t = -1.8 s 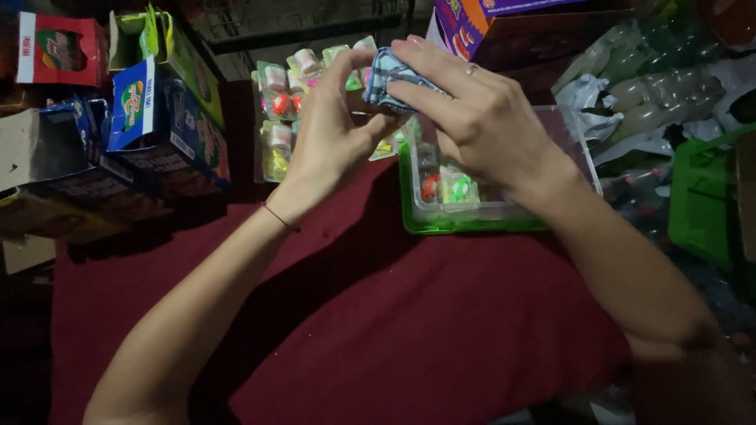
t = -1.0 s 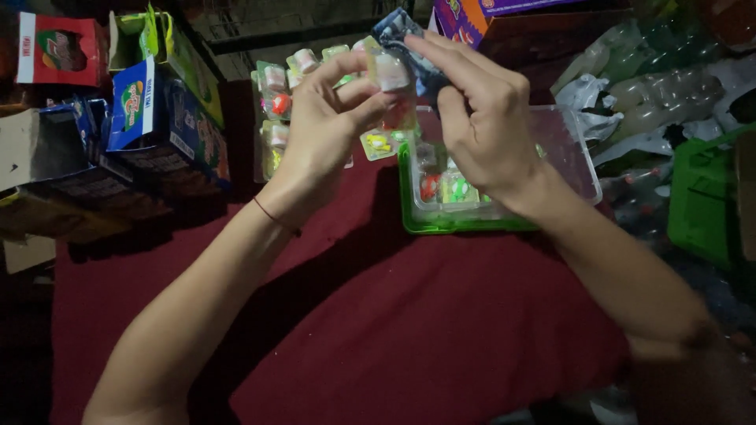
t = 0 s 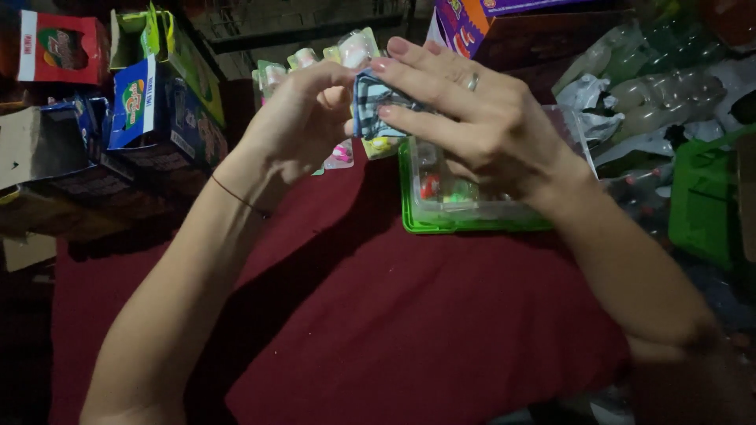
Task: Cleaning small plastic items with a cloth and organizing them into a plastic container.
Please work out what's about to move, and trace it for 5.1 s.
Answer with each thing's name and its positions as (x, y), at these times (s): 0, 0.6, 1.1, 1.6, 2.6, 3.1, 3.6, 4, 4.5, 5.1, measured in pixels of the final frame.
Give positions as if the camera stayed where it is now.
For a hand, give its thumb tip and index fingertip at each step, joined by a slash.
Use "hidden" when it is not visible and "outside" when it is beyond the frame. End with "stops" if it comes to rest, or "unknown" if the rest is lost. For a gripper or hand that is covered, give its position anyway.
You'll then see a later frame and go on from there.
blue plaid cloth: (378, 104) (367, 103) (368, 89) (428, 71) (501, 117) (519, 170) (450, 119) (419, 158) (421, 158) (423, 39)
blister pack with orange toy: (361, 61) (368, 63) (393, 117) (393, 92) (453, 95) (488, 167) hidden hidden hidden (484, 180)
blister pack with pink toy: (304, 61) (304, 61) (304, 61) (304, 61) (304, 61) (304, 61) (304, 61) (304, 61) (302, 68) (333, 46)
left hand: (352, 72)/(358, 75) (351, 66)/(361, 73) (382, 111)/(402, 94) (382, 86)/(410, 77) (404, 92)/(410, 80) (401, 88)/(401, 69) (326, 99)/(314, 79) (335, 116)/(328, 60) (319, 107)/(316, 63) (326, 38)/(351, 27)
right hand: (403, 122)/(382, 103) (420, 126)/(377, 100) (424, 118)/(383, 84) (474, 89)/(443, 69) (459, 139)/(452, 90) (500, 196)/(485, 157) (448, 139)/(443, 80) (432, 177)/(397, 145) (434, 177)/(409, 152) (459, 75)/(450, 39)

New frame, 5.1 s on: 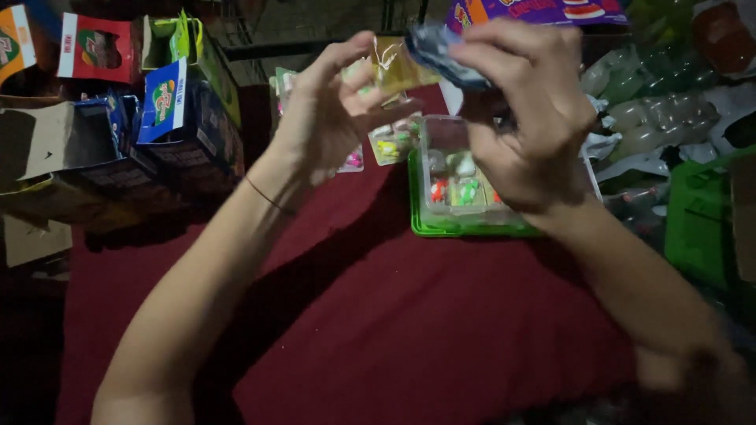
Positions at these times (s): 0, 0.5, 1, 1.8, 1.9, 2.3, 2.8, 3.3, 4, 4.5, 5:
blue plaid cloth: (446, 57) (364, 131) (384, 74) (355, 122) (368, 95) (442, 41) (411, 61) (395, 87) (415, 94) (411, 83) (401, 94)
blister pack with pink toy: (396, 66) (420, 67) (399, 81) (394, 54) (403, 47) (401, 69) (407, 95) (397, 126) (407, 122) (419, 125) (400, 131)
left hand: (354, 52)/(375, 42) (350, 44)/(420, 44) (354, 46)/(395, 45) (345, 57)/(390, 48) (350, 53)/(393, 37) (367, 63)/(404, 32) (413, 87)/(422, 73) (387, 85)/(404, 89) (375, 80)/(407, 87) (389, 90)/(414, 100) (415, 122)/(417, 96)
right hand: (477, 91)/(472, 58) (395, 144)/(365, 121) (430, 114)/(401, 53) (398, 140)/(368, 109) (414, 115)/(380, 78) (479, 81)/(455, 24) (458, 105)/(421, 48) (418, 122)/(387, 91) (439, 118)/(428, 106) (432, 120)/(409, 86) (436, 128)/(403, 102)

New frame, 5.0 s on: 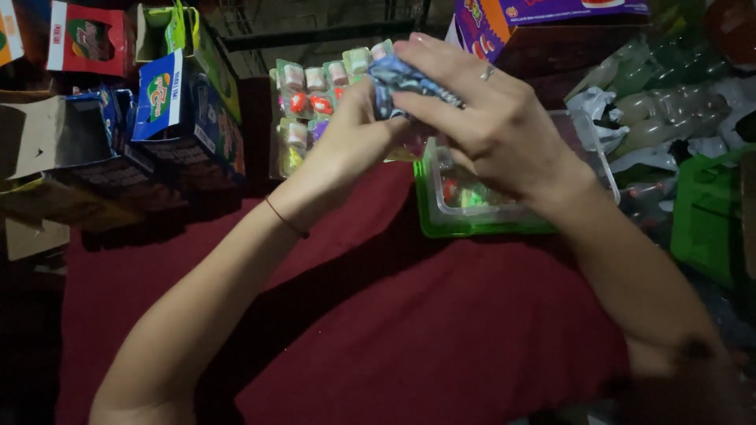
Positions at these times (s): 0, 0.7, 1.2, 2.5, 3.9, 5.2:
blue plaid cloth: (402, 85) (416, 56) (421, 39) (390, 109) (373, 156) (452, 130)
blister pack with pink toy: (402, 124) (409, 104) (401, 93) (367, 52) (381, 77) (404, 104)
left hand: (415, 115)/(418, 88) (410, 106)/(422, 92) (406, 99)/(416, 78) (364, 59)/(391, 34) (369, 70)/(409, 48) (403, 94)/(418, 83)
right hand: (438, 121)/(404, 94) (461, 79)/(419, 51) (451, 88)/(421, 46) (410, 131)/(389, 115) (432, 176)/(386, 155) (417, 147)/(424, 111)

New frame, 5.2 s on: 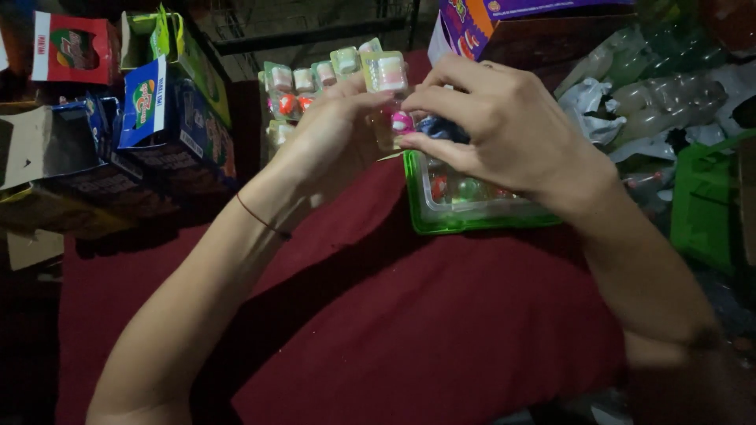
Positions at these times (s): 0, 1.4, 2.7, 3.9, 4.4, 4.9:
blue plaid cloth: (439, 126) (579, 165) (478, 67) (449, 31) (444, 32) (327, 101)
blister pack with pink toy: (391, 102) (537, 157) (531, 175) (531, 175) (531, 175) hidden
blister pack with green toy: (346, 64) (346, 64) (346, 64) (354, 77) (353, 76) (344, 54)
left hand: (390, 92)/(406, 80) (393, 63)/(413, 70) (345, 99)/(342, 76) (368, 112)/(346, 33) (355, 90)/(332, 43) (317, 38)/(347, 21)
right hand: (405, 145)/(411, 108) (546, 201)/(537, 153) (507, 74)/(471, 15) (482, 35)/(459, 13) (474, 40)/(451, 14) (369, 114)/(334, 84)

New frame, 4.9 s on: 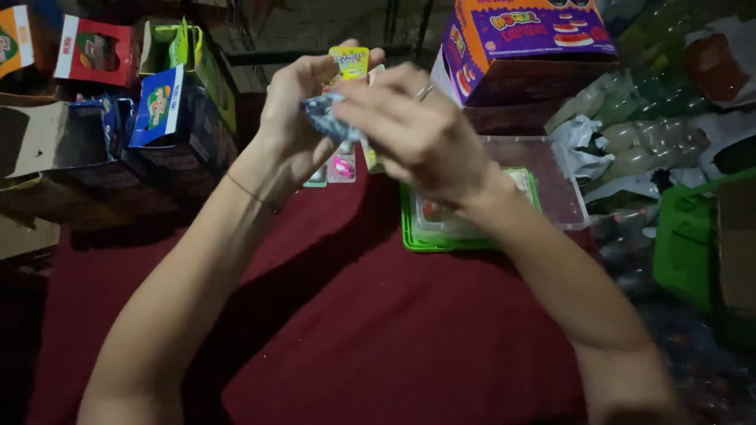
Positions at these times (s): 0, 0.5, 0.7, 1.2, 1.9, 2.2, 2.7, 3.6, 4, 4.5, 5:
blue plaid cloth: (328, 117) (317, 107) (347, 59) (372, 65) (379, 69) (402, 72) (364, 56) (381, 66) (388, 70) (355, 91) (369, 88)
blister pack with green toy: (347, 76) (334, 81) (337, 108) (360, 115) (345, 71) (346, 52) (362, 84) (333, 56) (320, 52) (302, 53) (317, 72)
left hand: (324, 58)/(353, 44) (317, 48)/(363, 22) (319, 51)/(363, 44) (333, 74)/(371, 73) (322, 40)/(335, 12) (336, 49)/(351, 37) (378, 96)/(382, 90) (354, 76)/(358, 44) (328, 55)/(336, 36) (309, 49)/(357, 29) (305, 68)/(351, 48)
right hand: (367, 131)/(337, 102) (368, 126)/(325, 93) (403, 101)/(359, 53) (437, 111)/(381, 39) (353, 108)/(373, 110) (381, 86)/(374, 82) (414, 110)/(392, 64) (405, 97)/(375, 42) (411, 87)/(384, 51) (352, 121)/(331, 117) (379, 101)/(366, 88)

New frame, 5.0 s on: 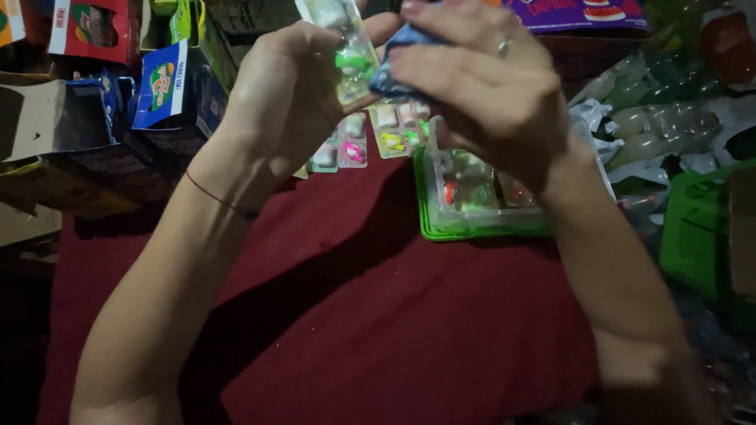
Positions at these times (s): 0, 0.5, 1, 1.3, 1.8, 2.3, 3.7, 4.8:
blue plaid cloth: (399, 64) (368, 91) (396, 81) (397, 69) (381, 89) (450, 74) hidden (442, 122)
blister pack with green toy: (343, 45) (373, 42) (378, 64) (386, 73) (377, 92) (387, 79) (367, 100) (389, 72)
left hand: (325, 42)/(374, 22) outside/(409, 43) (344, 23)/(407, 35) (336, 13)/(413, 52) outside/(417, 52) (327, 6)/(415, 59) (328, 25)/(398, 79) (360, 2)/(415, 57)
right hand: (408, 79)/(397, 63) (394, 110)/(371, 99) (433, 109)/(400, 79) (433, 99)/(409, 82) (414, 99)/(396, 88) (471, 66)/(439, 35) (398, 103)/(376, 80) (405, 130)/(404, 67)

